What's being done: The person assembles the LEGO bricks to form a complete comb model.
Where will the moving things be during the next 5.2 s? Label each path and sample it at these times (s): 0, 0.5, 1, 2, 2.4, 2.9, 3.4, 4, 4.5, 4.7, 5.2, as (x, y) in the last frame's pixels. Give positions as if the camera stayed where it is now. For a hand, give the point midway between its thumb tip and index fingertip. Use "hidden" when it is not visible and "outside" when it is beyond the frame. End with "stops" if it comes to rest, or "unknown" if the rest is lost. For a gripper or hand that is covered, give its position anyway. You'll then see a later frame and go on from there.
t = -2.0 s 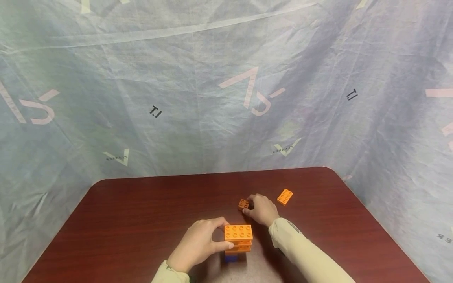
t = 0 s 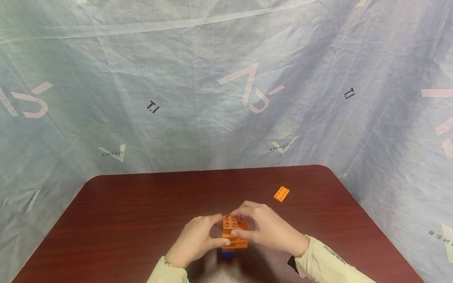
left hand: (229, 236) (229, 234) (231, 227) (229, 225) stops
right hand: (230, 228) (233, 229) (233, 229) (230, 226) (229, 225) (229, 225) (243, 212) (282, 195) (285, 200) (283, 200) (281, 199)

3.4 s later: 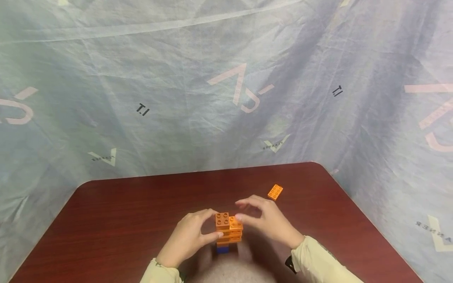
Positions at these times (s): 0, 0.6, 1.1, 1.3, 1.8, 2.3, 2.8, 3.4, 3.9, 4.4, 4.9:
flat orange LEGO plate: (275, 192) (275, 192) (275, 192) (276, 191) (275, 191) (276, 191) (276, 193) (276, 191) (264, 188) (249, 194) (237, 205)
right hand: (236, 212) (276, 194) (279, 198) (277, 198) (274, 197) (276, 198) (278, 200) (279, 195) (268, 192) (253, 197) (240, 207)

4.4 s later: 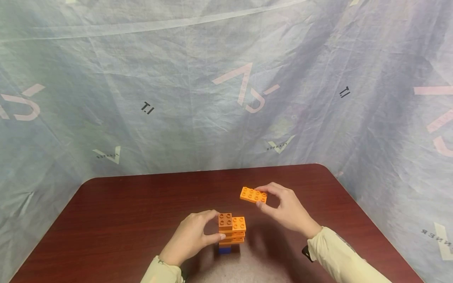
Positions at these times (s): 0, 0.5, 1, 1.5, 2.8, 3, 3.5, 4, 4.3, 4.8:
flat orange LEGO plate: (253, 196) (242, 206) (233, 215) (232, 217) (232, 218) (232, 218) (232, 211) stops
left hand: (223, 227) (223, 228) (224, 228) (225, 228) (228, 224) (228, 223) (227, 216) (227, 213) stops
right hand: (257, 198) (244, 208) (236, 217) (237, 220) (228, 222) (228, 223) (229, 215) (229, 212) stops

